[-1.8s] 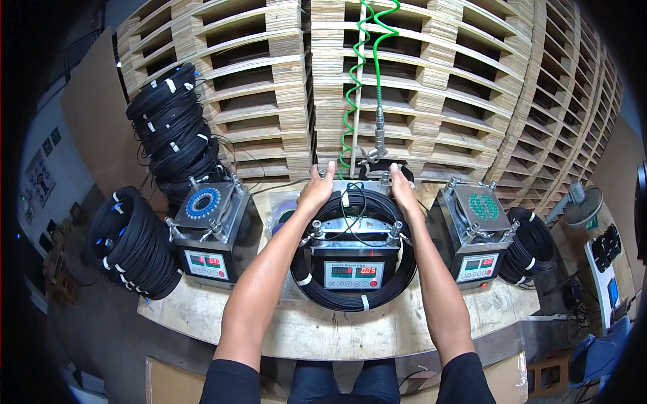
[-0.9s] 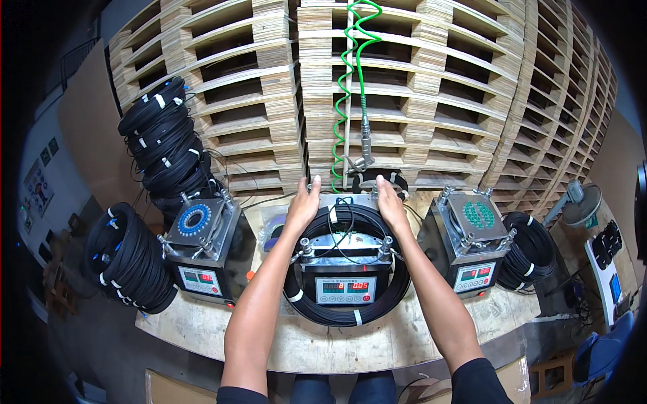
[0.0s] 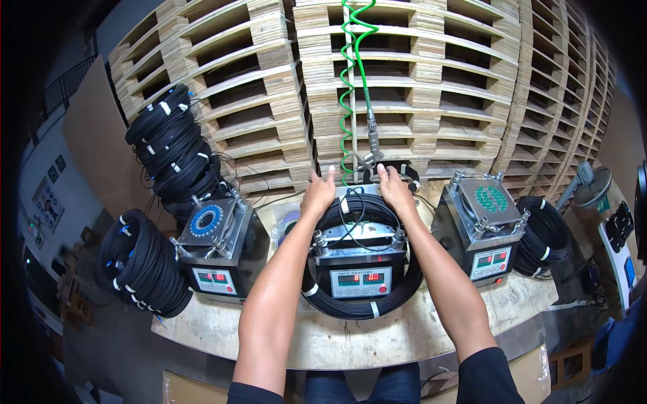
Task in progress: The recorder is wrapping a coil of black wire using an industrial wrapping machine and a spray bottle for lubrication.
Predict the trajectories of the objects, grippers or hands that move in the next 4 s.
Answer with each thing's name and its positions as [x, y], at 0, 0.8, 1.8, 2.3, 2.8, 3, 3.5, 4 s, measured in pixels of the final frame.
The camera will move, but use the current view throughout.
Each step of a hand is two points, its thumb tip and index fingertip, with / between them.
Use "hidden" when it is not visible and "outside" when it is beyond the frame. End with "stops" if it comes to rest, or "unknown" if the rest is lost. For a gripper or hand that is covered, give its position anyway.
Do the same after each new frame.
left hand: [335, 170]/[311, 168] [336, 174]/[310, 170] [336, 176]/[311, 173] [335, 178]/[311, 171] stops
right hand: [379, 167]/[390, 169] [379, 170]/[389, 171] [380, 172]/[391, 168] [376, 177]/[391, 173] [381, 180]/[390, 169] [381, 182]/[391, 171] [383, 181]/[390, 169] [386, 177]/[390, 169]

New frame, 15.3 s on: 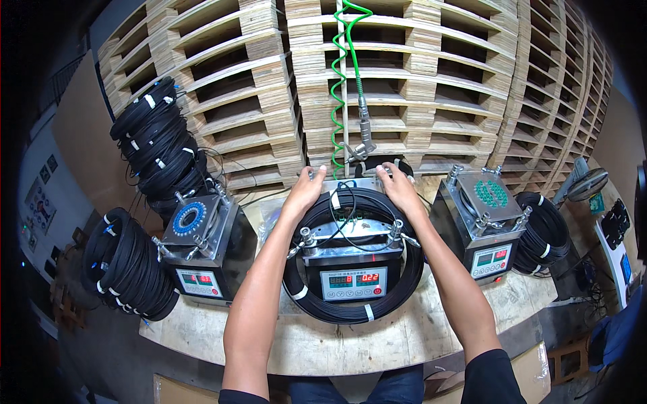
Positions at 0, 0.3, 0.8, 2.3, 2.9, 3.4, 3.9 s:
right hand: [377, 169]/[384, 165] [378, 170]/[384, 160] [380, 169]/[385, 162] [390, 159]/[385, 169] [384, 161]/[380, 169] [381, 177]/[381, 167] [374, 179]/[380, 167]

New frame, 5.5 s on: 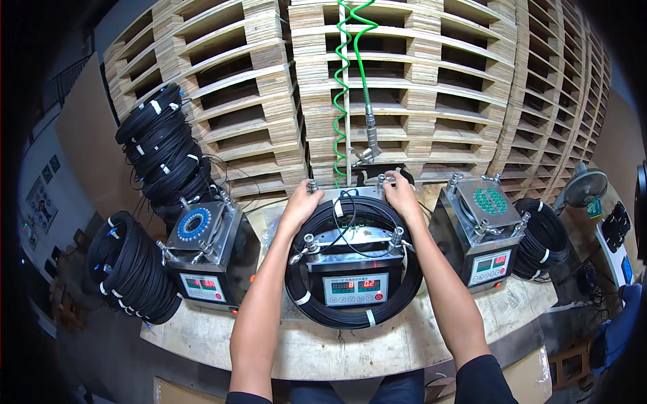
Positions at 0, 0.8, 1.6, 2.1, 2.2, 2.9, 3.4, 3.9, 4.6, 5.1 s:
metal clamp lever: hidden hidden hidden hidden hidden [394, 187] [390, 182] [387, 186] [379, 182] hidden
left hand: [321, 192]/[309, 180] [308, 172]/[314, 183] [297, 169]/[310, 182] [297, 169]/[311, 183] [296, 170]/[309, 182] [291, 171]/[308, 182] [294, 174]/[309, 185] [295, 175]/[306, 185] [300, 175]/[309, 185] [299, 180]/[306, 188]
right hand: [385, 182]/[386, 174] [398, 166]/[385, 180] [399, 162]/[384, 173] [398, 163]/[384, 173] [399, 163]/[384, 173] [405, 162]/[386, 174] [385, 167]/[385, 179] [388, 171]/[385, 173] [373, 175]/[378, 169] [381, 173]/[377, 178]

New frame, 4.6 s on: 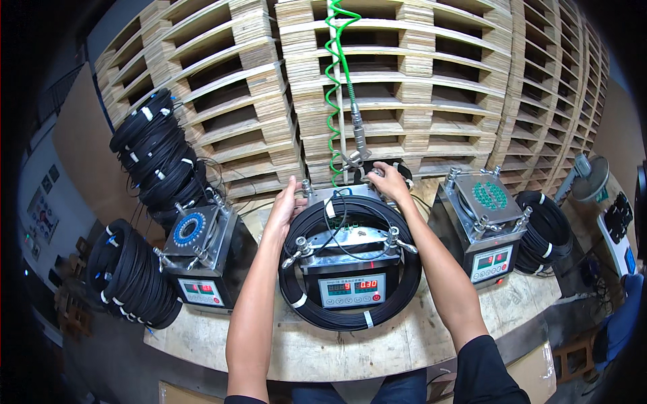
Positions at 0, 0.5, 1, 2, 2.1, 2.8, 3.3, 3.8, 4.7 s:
metal clamp lever: [289, 262] [289, 262] [289, 262] [289, 262] [289, 262] [289, 262] [304, 258] [320, 253] [320, 253]
metal clamp lever: [408, 247] [408, 247] [408, 247] [408, 247] [408, 247] [408, 247] [408, 247] [413, 246] [376, 248]
left hand: [290, 177]/[301, 186] [291, 181]/[299, 189] [302, 175]/[305, 178] [290, 169]/[304, 171] [285, 183]/[295, 179] [293, 264]/[283, 259] [354, 267]/[350, 261] [316, 256]/[285, 233] [323, 257]/[286, 226]
right hand: [366, 173]/[371, 167] [373, 170]/[370, 175] [379, 178]/[383, 170] [380, 180]/[381, 171] [382, 181]/[382, 172] [411, 207]/[405, 201] [412, 208]/[407, 201] [408, 237]/[413, 235] [372, 256]/[374, 250]

